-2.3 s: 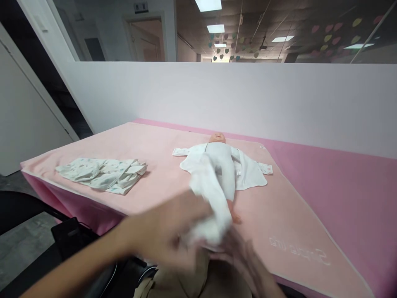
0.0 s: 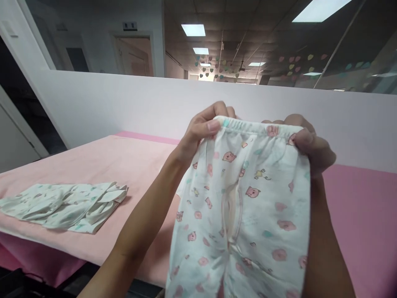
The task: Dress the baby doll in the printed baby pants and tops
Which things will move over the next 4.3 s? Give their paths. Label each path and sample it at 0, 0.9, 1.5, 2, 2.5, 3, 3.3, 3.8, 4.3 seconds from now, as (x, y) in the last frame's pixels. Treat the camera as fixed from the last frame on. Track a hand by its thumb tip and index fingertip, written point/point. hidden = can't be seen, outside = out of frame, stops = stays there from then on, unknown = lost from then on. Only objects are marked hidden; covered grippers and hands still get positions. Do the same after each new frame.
white baby pants with pink prints: (242, 211) (212, 191) (213, 193) (212, 189) (216, 179) (232, 163) (225, 180) (211, 226) (205, 260)
left hand: (233, 107)/(215, 129) (231, 130)/(222, 140) (227, 136)/(219, 144) (219, 140)/(215, 144) (215, 144)/(213, 148) (226, 142)/(224, 146) (213, 193)/(221, 179) (201, 220)/(202, 210) (189, 245)/(188, 237)
right hand: (286, 124)/(282, 139) (205, 186)/(203, 177) (216, 186)/(209, 189) (217, 188)/(209, 180) (219, 178)/(209, 169) (239, 173)/(229, 165) (237, 183)/(237, 192) (209, 211)/(206, 207) (205, 235)/(200, 229)

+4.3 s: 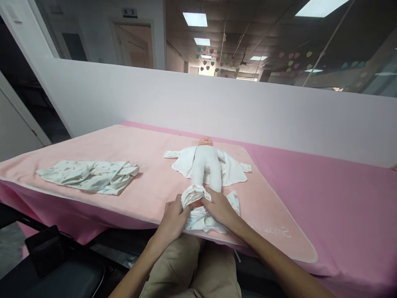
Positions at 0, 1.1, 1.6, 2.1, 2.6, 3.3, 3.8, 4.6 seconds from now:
white baby pants with pink prints: (203, 211) (208, 188) (210, 189) (209, 186) (210, 188) (207, 182) stops
left hand: (192, 201)/(191, 199) (195, 168)/(197, 173) (221, 169)/(216, 172) (210, 164)/(211, 169) (214, 178)/(217, 173) (208, 167)/(211, 173) (203, 177)/(210, 172) (204, 180)/(213, 171)
right hand: (203, 195)/(200, 193) (215, 169)/(212, 172) (218, 171)/(214, 172) (209, 163)/(212, 166) (207, 160)/(209, 164) (214, 168)/(211, 172) (214, 165)/(212, 170) (214, 164)/(207, 167)

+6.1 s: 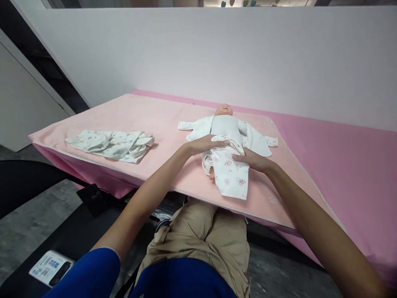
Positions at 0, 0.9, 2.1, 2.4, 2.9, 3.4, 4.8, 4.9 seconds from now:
white baby pants with pink prints: (226, 166) (226, 161) (225, 159) (226, 159) (231, 162) (236, 172) (234, 177) (234, 177)
left hand: (231, 144)/(235, 144) (228, 150)/(233, 147) (223, 162)/(231, 155) (228, 165)/(235, 155) (229, 158)/(231, 150) (229, 167)/(233, 159) (231, 174)/(238, 158) (231, 173)/(239, 158)
right hand: (229, 157)/(223, 154) (233, 150)/(223, 146) (233, 160)/(225, 155) (237, 155)/(235, 161) (233, 162)/(237, 156) (239, 179)/(243, 175) (241, 180)/(241, 172) (240, 179)/(239, 171)

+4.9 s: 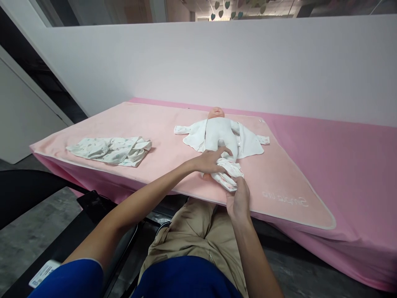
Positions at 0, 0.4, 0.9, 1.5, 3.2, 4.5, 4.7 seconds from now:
white baby pants with pink prints: (228, 173) (227, 170) (227, 164) (223, 161) (221, 156) (217, 149) (217, 149)
baby doll in white top: (220, 137) (220, 137) (218, 136) (219, 134) (218, 131) (217, 127) (217, 126)
left hand: (225, 170)/(232, 156) (226, 170)/(237, 158) (229, 164)/(231, 154) (223, 161)/(228, 149) (217, 138)/(213, 138) (203, 125)/(200, 127) (211, 126)/(207, 129)
right hand: (233, 174)/(232, 167) (236, 172)/(233, 164) (238, 159)/(236, 158) (234, 160)/(236, 152) (221, 138)/(232, 142) (231, 124)/(229, 128) (228, 126)/(232, 133)

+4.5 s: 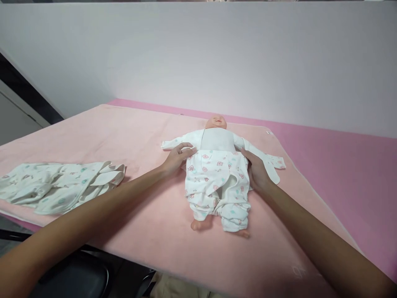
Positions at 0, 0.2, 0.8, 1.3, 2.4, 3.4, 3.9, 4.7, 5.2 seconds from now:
white baby pants with pink prints: (217, 184) (218, 185) (216, 173) (214, 179) (218, 180) (216, 178) (216, 175) (217, 170) (218, 168)
baby doll in white top: (217, 151) (218, 150) (217, 141) (217, 147) stops
left hand: (197, 149)/(193, 148) (208, 149)/(203, 152) (212, 134)/(205, 140) (206, 138)/(206, 150) (206, 138)/(201, 145) (213, 132)/(203, 141) (209, 130)/(204, 138) (202, 135)/(202, 133) (195, 215)/(191, 209)
right hand: (238, 148)/(233, 151) (234, 149)/(238, 159) (230, 140)/(236, 146) (231, 143)/(226, 145) (234, 141)/(239, 150) (229, 136)/(236, 147) (230, 132)/(234, 140) (235, 135)/(235, 131) (218, 208)/(218, 210)

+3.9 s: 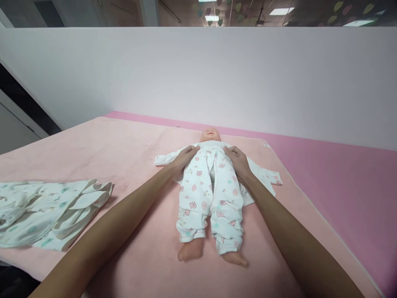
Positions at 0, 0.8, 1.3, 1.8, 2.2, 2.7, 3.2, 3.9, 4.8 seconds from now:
white baby pants with pink prints: (210, 194) (211, 188) (209, 189) (209, 194) (206, 211) (207, 216) (209, 206) (208, 208) (209, 223)
left hand: (202, 145)/(198, 153) (195, 150)/(195, 148) (182, 248)/(177, 239) (189, 242)/(180, 241) (161, 261)/(161, 256) (168, 282)/(166, 274) (211, 281)/(209, 270) (210, 260)/(218, 257) (180, 238)/(177, 225)
right hand: (223, 147)/(229, 155) (229, 151)/(229, 147) (210, 237)/(209, 239) (209, 235)/(209, 243) (205, 271)/(206, 287) (212, 295)/outside (242, 264)/(248, 260) (261, 264)/(276, 275) (251, 242)/(245, 234)

